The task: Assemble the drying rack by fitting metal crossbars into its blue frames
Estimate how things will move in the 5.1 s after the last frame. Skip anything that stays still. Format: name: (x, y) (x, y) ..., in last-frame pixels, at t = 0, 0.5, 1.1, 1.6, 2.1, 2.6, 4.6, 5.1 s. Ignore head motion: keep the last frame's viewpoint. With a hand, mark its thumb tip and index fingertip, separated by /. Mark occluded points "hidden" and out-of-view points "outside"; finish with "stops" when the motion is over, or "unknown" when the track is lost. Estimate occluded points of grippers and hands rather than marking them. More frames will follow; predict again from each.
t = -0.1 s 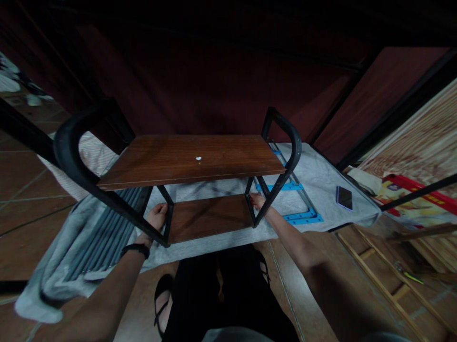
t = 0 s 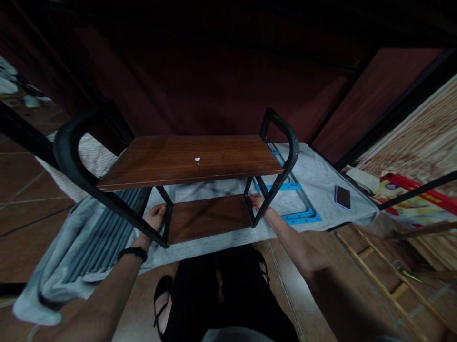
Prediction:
left hand: (167, 207)/(167, 208) (159, 236)/(157, 237) (164, 243)/(159, 245) (164, 243)/(160, 246) (161, 243)/(161, 245) (161, 245)/(164, 242) (161, 243)/(161, 252) (163, 243)/(159, 253)

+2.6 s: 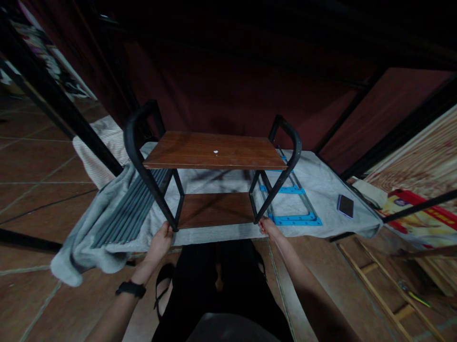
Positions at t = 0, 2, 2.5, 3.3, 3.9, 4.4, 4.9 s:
left hand: (172, 228)/(174, 226) (171, 227)/(171, 235) stops

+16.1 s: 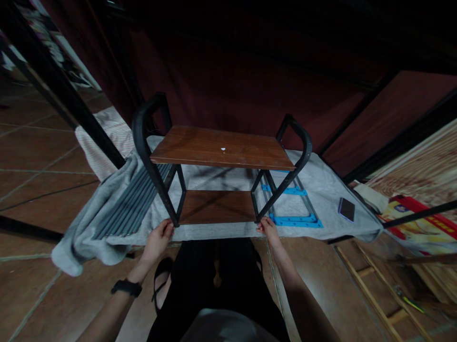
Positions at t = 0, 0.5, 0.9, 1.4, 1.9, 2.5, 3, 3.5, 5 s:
two-tier wooden shelf with black metal frame: (222, 169) (223, 169) (227, 169) (228, 168) (230, 169) (232, 169) (233, 169) (234, 170) (219, 172)
left hand: (175, 224)/(174, 225) (173, 226)/(175, 225) (172, 226)/(176, 227) (171, 228)/(175, 227) (167, 232)/(174, 228) (164, 236)/(175, 225) (163, 235)/(175, 225) (163, 235)/(175, 227) (170, 226)/(173, 225)

